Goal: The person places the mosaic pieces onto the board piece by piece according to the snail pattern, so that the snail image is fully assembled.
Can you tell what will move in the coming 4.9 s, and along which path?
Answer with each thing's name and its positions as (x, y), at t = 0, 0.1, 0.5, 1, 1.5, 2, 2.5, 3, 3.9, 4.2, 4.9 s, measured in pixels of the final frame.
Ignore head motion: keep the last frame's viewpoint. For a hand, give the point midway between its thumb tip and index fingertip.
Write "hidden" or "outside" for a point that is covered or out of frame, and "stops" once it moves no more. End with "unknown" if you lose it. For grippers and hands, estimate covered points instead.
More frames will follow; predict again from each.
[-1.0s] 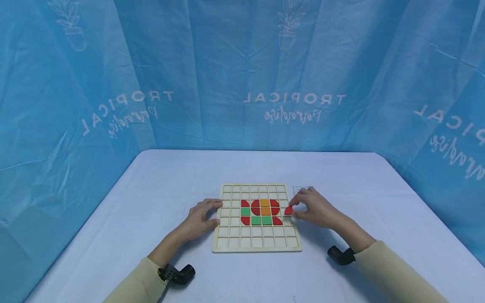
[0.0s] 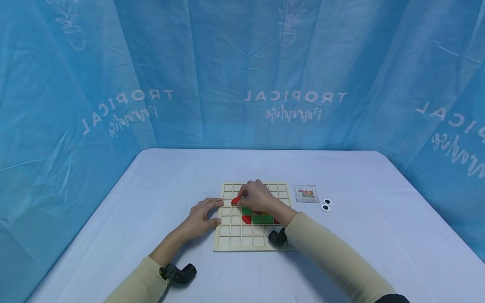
black and white eye piece: (327, 201) (327, 201) (327, 201) (327, 201) (327, 201) (327, 201) (327, 201) (328, 201) (318, 196) (286, 192) (247, 191)
right hand: (233, 201) (233, 201) (233, 202) (233, 201) (232, 201) (267, 193) (318, 197) (322, 201) (312, 196) (281, 193) (243, 193)

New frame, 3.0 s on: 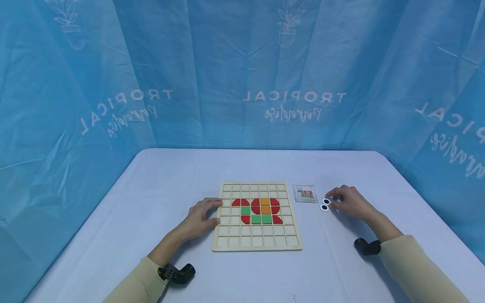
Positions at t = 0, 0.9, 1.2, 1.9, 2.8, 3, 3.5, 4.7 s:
black and white eye piece: (327, 201) (317, 196) (285, 192) (246, 191) stops
right hand: (321, 201) (311, 196) (281, 193) (242, 193) (244, 191) (258, 188) (304, 199) (317, 206)

